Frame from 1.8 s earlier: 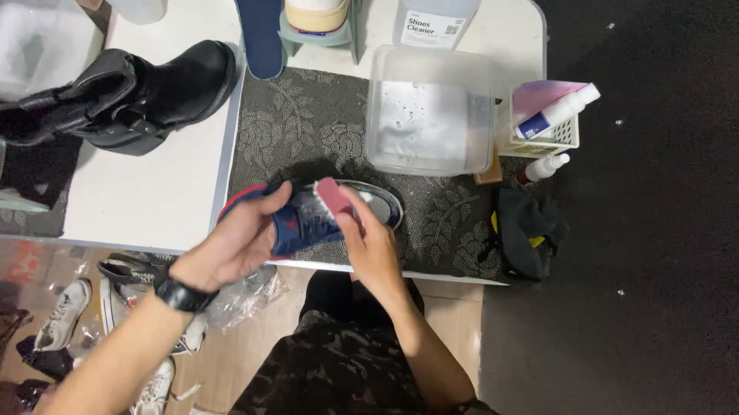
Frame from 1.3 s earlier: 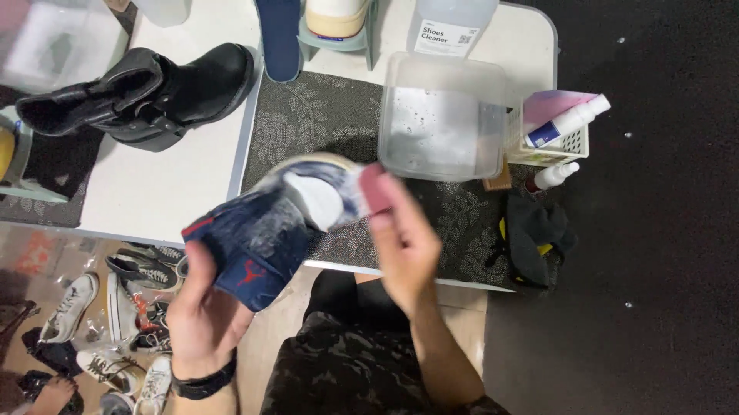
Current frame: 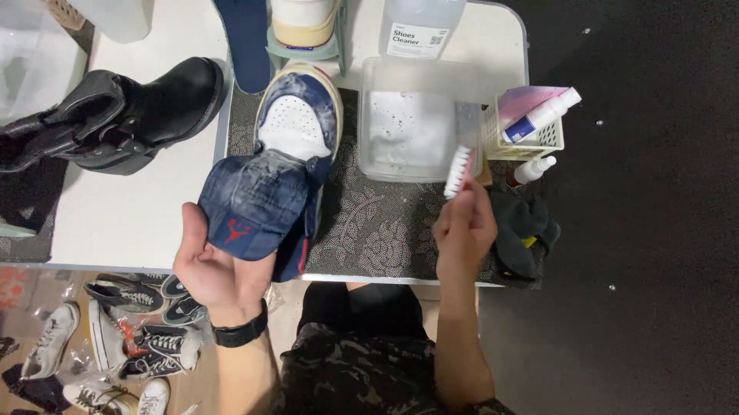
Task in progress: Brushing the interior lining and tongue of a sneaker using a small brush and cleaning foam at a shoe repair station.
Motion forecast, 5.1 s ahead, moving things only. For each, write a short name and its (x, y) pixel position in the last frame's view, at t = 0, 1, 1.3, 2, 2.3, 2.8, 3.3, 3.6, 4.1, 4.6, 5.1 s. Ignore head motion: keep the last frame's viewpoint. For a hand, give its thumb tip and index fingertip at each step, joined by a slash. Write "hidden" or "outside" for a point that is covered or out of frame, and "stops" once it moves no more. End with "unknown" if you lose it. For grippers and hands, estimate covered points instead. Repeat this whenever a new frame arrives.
navy and white high-top sneaker: (277, 171) (378, 178) (384, 186) (389, 192) (391, 183) (393, 188) (391, 183) (393, 178) (394, 182) (392, 184) (388, 186)
small pink brush: (461, 175) (353, 222) (376, 189) (348, 222) (365, 198) (347, 224) (327, 240) (330, 216) (335, 239) (362, 213) (350, 229)
left hand: (186, 207)/(218, 171) (338, 256)/(341, 231) (297, 234)/(353, 205) (291, 202)/(348, 206) (292, 197)/(358, 182) (271, 206)/(350, 194) (271, 222)/(317, 256) (268, 225)/(331, 202) (284, 219)/(349, 174) (298, 222)/(336, 171) (290, 211)/(315, 158)
right hand: (467, 194)/(462, 174) (372, 246)/(364, 224) (381, 201)/(386, 195) (357, 237)/(353, 212) (358, 244)/(350, 224) (379, 243)/(356, 233) (345, 267)/(339, 242) (349, 233)/(335, 209) (353, 263)/(347, 236) (374, 242)/(377, 208) (366, 258)/(361, 216)

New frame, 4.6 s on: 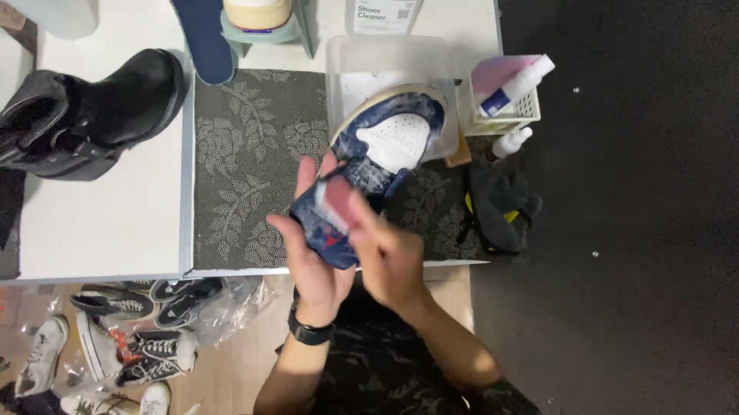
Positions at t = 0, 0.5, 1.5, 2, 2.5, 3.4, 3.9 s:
navy and white high-top sneaker: (367, 172) (364, 174) (351, 169) (354, 169) (359, 169) (361, 173) (347, 169)
small pink brush: (339, 203) (330, 221) (328, 218) (316, 202) (307, 214) (336, 218) (328, 224)
left hand: (271, 217)/(309, 161) (262, 206)/(286, 150) (244, 199)/(268, 145) (243, 203)/(268, 144) (251, 204)/(279, 144) (267, 199)/(316, 181) (244, 204)/(288, 181)
right hand: (354, 232)/(355, 197) (348, 248)/(340, 206) (354, 243)/(323, 198) (339, 222)/(334, 225) (345, 239)/(330, 207) (348, 241)/(349, 214) (341, 253)/(343, 222)

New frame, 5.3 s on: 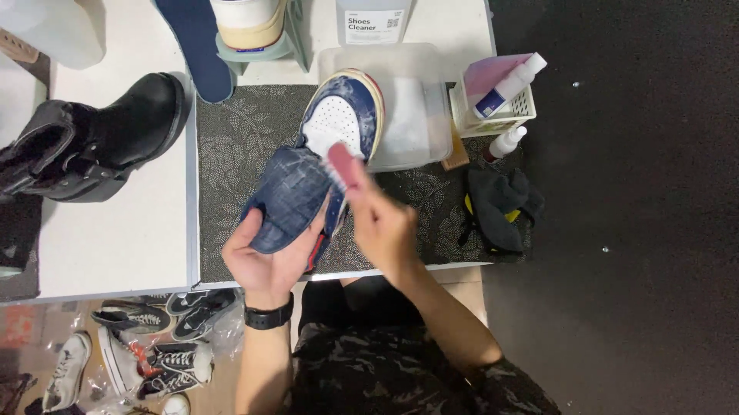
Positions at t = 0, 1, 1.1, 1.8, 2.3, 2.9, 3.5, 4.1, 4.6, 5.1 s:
navy and white high-top sneaker: (316, 171) (320, 169) (322, 168) (325, 170) (319, 178) (313, 180) (315, 181) (312, 179) (303, 174) (275, 177)
small pink brush: (344, 168) (321, 191) (297, 233) (308, 194) (347, 150) (381, 121) (382, 132) (389, 100) stops
left hand: (258, 213)/(283, 172) (230, 203)/(291, 173) (234, 209)/(289, 181) (235, 214)/(303, 183) (244, 230)/(312, 192) (284, 229)/(189, 203) (274, 204)/(245, 164) (308, 133)/(304, 126) (322, 97)/(309, 126) (270, 83)/(261, 100)
right hand: (354, 198)/(352, 170) (314, 243)/(298, 211) (310, 237)/(290, 205) (339, 209)/(335, 178) (343, 174)/(335, 173) (385, 131)/(374, 134) (391, 133)/(394, 138) (413, 114)/(405, 103) (425, 109)/(416, 105) (426, 103)/(413, 111)

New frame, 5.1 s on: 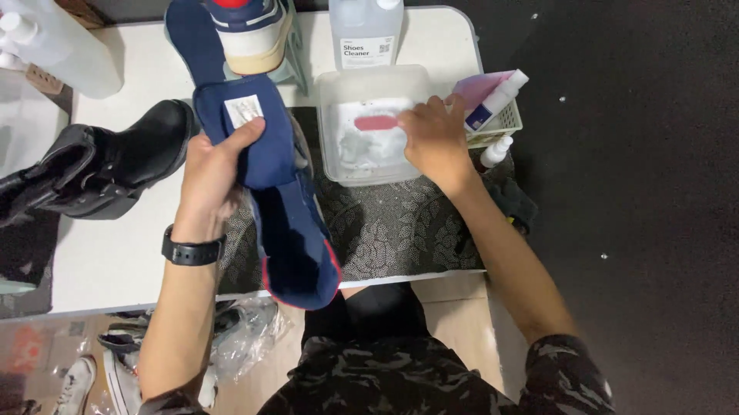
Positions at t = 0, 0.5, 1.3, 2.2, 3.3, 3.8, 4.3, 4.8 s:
navy and white high-top sneaker: (275, 190) (299, 211) (298, 214) (297, 219) (299, 218) (298, 218) (308, 224) (301, 217)
small pink brush: (380, 123) (382, 124) (274, 143) (278, 167) (269, 161) (277, 182) (282, 175) (316, 148)
left hand: (270, 105)/(261, 121) (288, 132)/(284, 154) (238, 130)/(296, 139) (257, 134)/(293, 162) (262, 128)/(299, 147) (252, 121)/(298, 143) (267, 151)/(298, 170) (260, 135)/(291, 159)
right hand: (415, 121)/(403, 128) (412, 129)/(404, 125) (298, 121)/(308, 146) (285, 157)/(281, 143) (273, 142)/(302, 143) (291, 167)/(300, 166) (287, 172)/(302, 157) (332, 134)/(350, 136)

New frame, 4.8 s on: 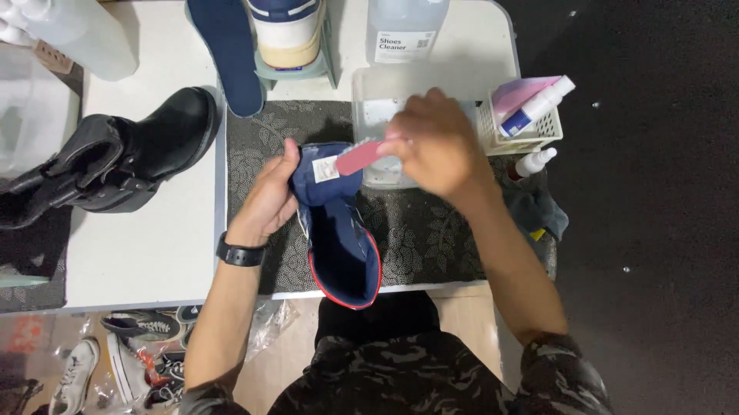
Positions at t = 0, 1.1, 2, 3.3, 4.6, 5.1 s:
small pink brush: (361, 157) (352, 160) (333, 169) (350, 141) (325, 177) (341, 183)
left hand: (299, 138)/(325, 161) (309, 148)/(333, 171) (302, 152)/(337, 178) (279, 154)/(334, 168) (299, 144)/(330, 148) (295, 147)/(336, 153)
right hand: (380, 142)/(398, 146) (373, 143)/(381, 150) (361, 157)/(360, 162) (380, 133)/(378, 139) (350, 172)/(354, 177) (364, 172)/(359, 175)

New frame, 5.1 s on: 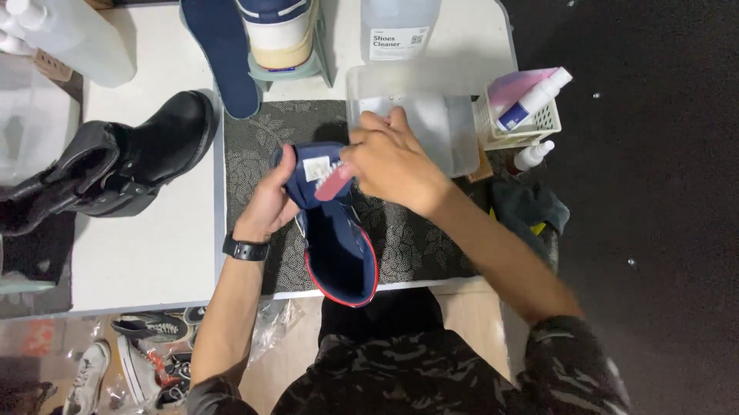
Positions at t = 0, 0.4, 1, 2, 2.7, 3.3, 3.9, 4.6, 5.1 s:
small pink brush: (335, 181) (347, 159) (342, 172) (345, 159) (326, 157) (326, 153) (383, 155) (406, 138) (410, 123)
left hand: (289, 145)/(331, 151) (287, 148)/(329, 156) (290, 149)/(326, 154) (282, 150)/(315, 145) (283, 151)/(310, 147) (285, 146)/(308, 144) (269, 147)/(306, 142) (275, 139)/(304, 141) (289, 146)/(319, 147)
right hand: (358, 169)/(353, 173) (375, 146)/(376, 144) (370, 161)/(372, 166) (361, 150)/(370, 156) (342, 162)/(357, 179) (331, 167)/(348, 188) (404, 146)/(403, 152) (440, 142)/(430, 143) (430, 127)/(430, 133)

